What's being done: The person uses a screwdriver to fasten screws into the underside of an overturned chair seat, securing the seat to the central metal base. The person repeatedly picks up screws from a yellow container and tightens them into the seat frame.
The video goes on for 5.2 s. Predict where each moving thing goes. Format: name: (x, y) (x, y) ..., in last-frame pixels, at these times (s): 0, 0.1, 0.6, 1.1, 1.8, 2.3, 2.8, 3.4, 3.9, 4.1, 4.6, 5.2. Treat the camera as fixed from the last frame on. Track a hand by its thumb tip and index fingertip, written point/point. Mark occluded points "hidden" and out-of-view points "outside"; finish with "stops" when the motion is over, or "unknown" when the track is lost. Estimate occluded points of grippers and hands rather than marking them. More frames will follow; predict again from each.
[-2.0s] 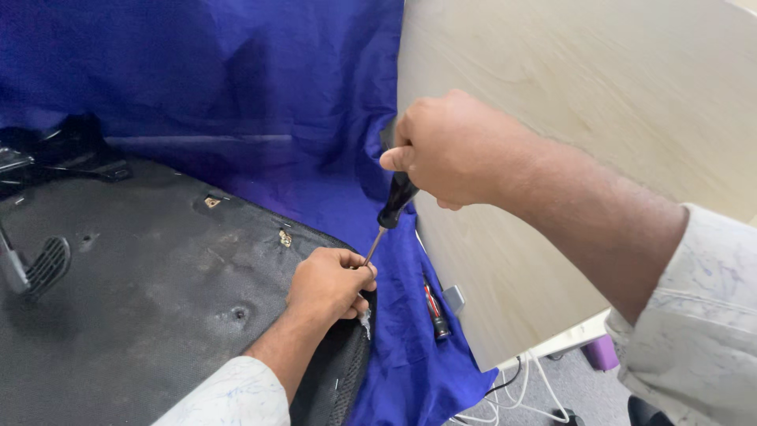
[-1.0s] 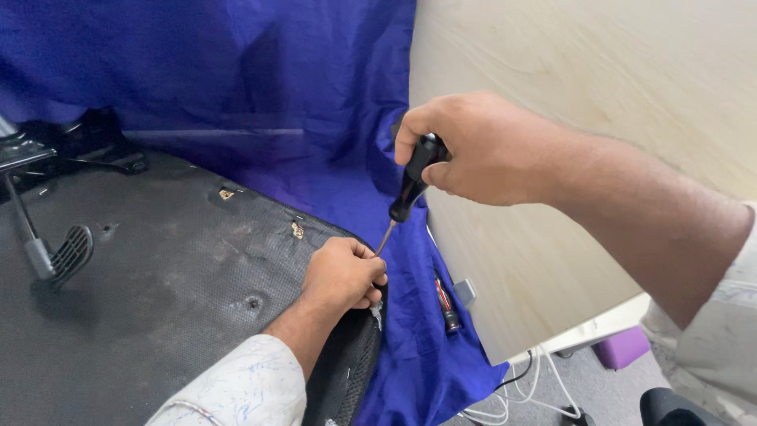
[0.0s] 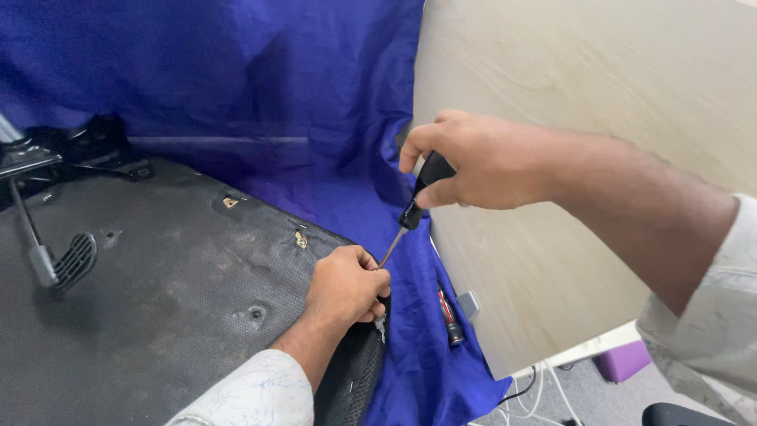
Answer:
black-handled screwdriver: (413, 214) (404, 217) (409, 215) (413, 219) (408, 216) (413, 219) (399, 224) (403, 221) (405, 218) (410, 221) (399, 223) (405, 224)
right hand: (403, 205)/(387, 170) (423, 190)/(398, 176) (413, 191)/(407, 178) (420, 191)/(429, 181) (430, 194)/(416, 174) (417, 195)/(431, 181) (392, 162)/(437, 191) (385, 154)/(446, 190) (411, 177)/(438, 174) (407, 165)/(445, 186) (391, 168)/(430, 185) (379, 161)/(421, 182)

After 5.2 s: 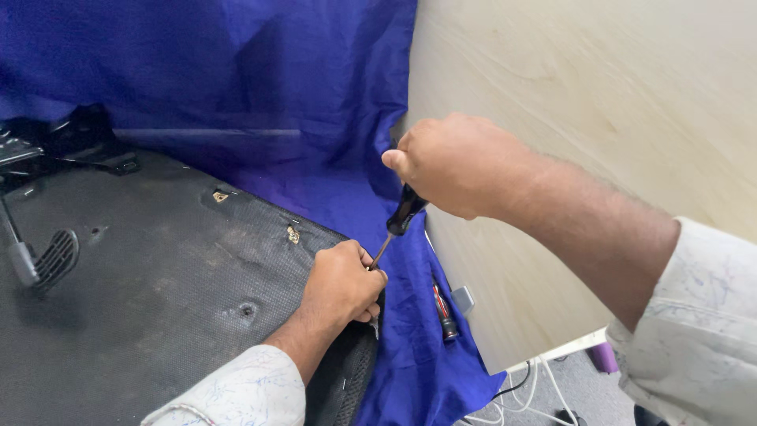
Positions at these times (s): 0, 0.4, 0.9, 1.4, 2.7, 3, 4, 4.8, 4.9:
right hand: (373, 156)/(416, 177) (400, 180)/(405, 170) (412, 182)/(400, 158) (389, 170)/(422, 167) (396, 189)/(397, 162) (381, 182)/(419, 186) (385, 183)/(402, 184) (405, 208)/(387, 186) (389, 205)/(387, 184)

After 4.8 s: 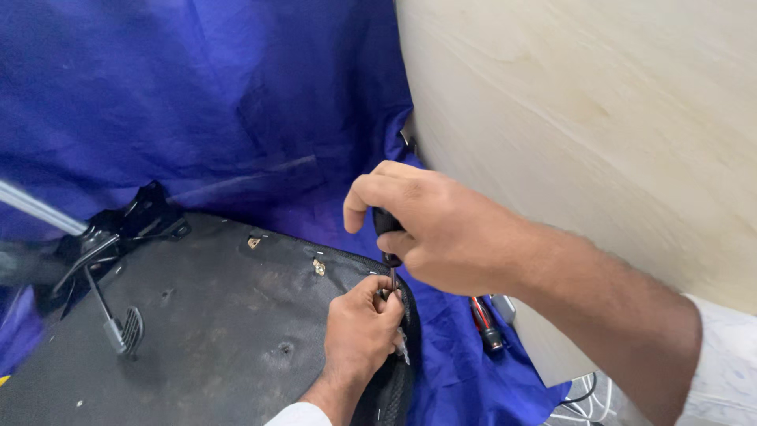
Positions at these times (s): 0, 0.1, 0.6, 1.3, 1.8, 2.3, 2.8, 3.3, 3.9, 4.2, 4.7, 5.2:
black-handled screwdriver: (390, 251) (392, 250) (395, 254) (393, 248) (406, 240) (396, 236) (391, 242) (390, 254) (382, 241) (394, 232) (388, 231) (395, 237)
right hand: (384, 248)/(362, 229) (367, 248)/(363, 225) (388, 250)/(374, 222) (387, 239)/(370, 224) (378, 190)/(426, 188) (384, 209)/(409, 191) (385, 223)/(387, 201) (409, 254)/(378, 228) (393, 219)/(377, 199) (382, 191)/(403, 177) (387, 209)/(387, 189) (399, 222)/(394, 200)

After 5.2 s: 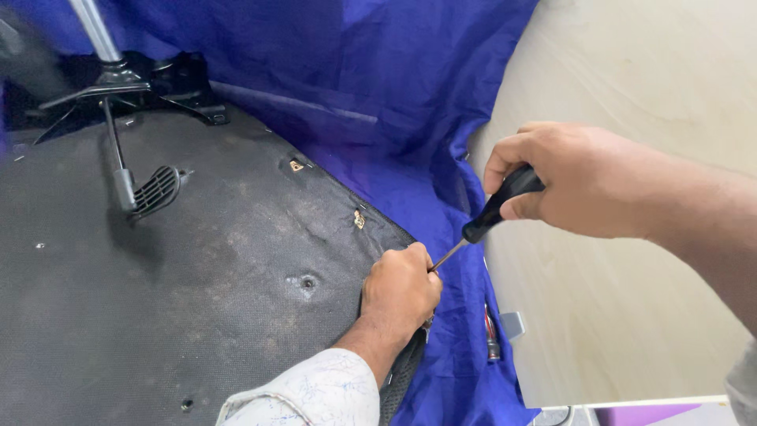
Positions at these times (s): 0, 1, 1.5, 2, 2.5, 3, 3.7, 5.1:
black-handled screwdriver: (480, 225) (468, 232) (485, 232) (484, 225) (481, 234) (483, 241) (486, 239) (491, 239)
right hand: (497, 213)/(493, 191) (476, 185)/(511, 209) (498, 203)/(512, 214) (512, 216)/(488, 198) (498, 245)/(492, 222) (512, 266)/(479, 237) (503, 267)/(465, 237) (509, 249)/(486, 234)

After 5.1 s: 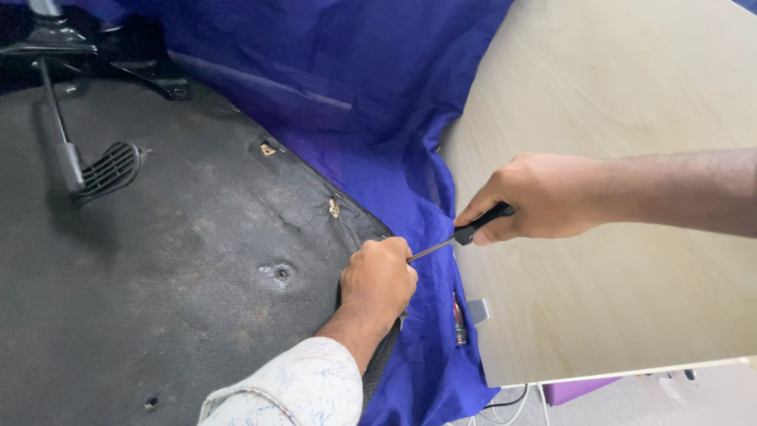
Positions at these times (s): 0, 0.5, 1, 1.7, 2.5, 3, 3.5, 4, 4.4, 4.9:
black-handled screwdriver: (467, 232) (465, 233) (463, 242) outside outside (149, 421) (219, 384) (197, 388) (188, 382) (181, 389)
left hand: (403, 264)/(405, 257) (405, 265)/(406, 255) (396, 266)/(400, 263) outside outside outside outside outside outside outside
right hand: (484, 242)/(463, 228) (486, 247)/(459, 232) (483, 257)/(473, 238) outside outside outside/(184, 410) (210, 412)/(230, 407) outside outside outside

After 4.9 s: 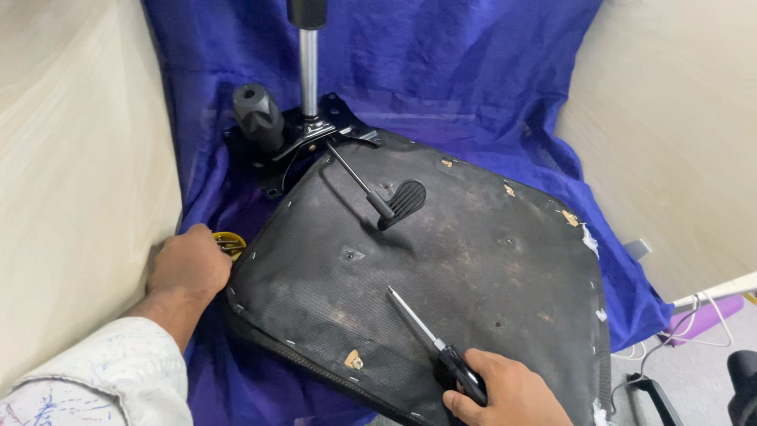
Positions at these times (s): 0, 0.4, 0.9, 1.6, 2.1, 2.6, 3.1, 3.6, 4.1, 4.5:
black-handled screwdriver: (451, 359) (450, 361) (447, 360) (492, 335) (588, 309) (593, 244) (552, 175) (532, 149) (502, 111) (503, 111)
brass screw: hidden hidden hidden hidden (500, 298) (486, 214) (441, 183) (423, 155) (432, 147) (432, 147)
left hand: (223, 255)/(202, 240) (218, 257)/(204, 246) (209, 237)/(200, 231) (402, 311)/(395, 304) (510, 298)/(495, 289) (493, 216)/(481, 214) (445, 185)/(435, 180) (426, 158)/(417, 155) (438, 147)/(426, 148) (441, 145)/(431, 146)
right hand: (451, 399)/(474, 384) (452, 402)/(472, 384) (449, 400)/(465, 389) (487, 365)/(504, 382) (591, 329)/(596, 346) (610, 256)/(586, 258) (572, 174)/(555, 173) (548, 151)/(534, 150) (513, 114)/(500, 105) (519, 108)/(506, 99)

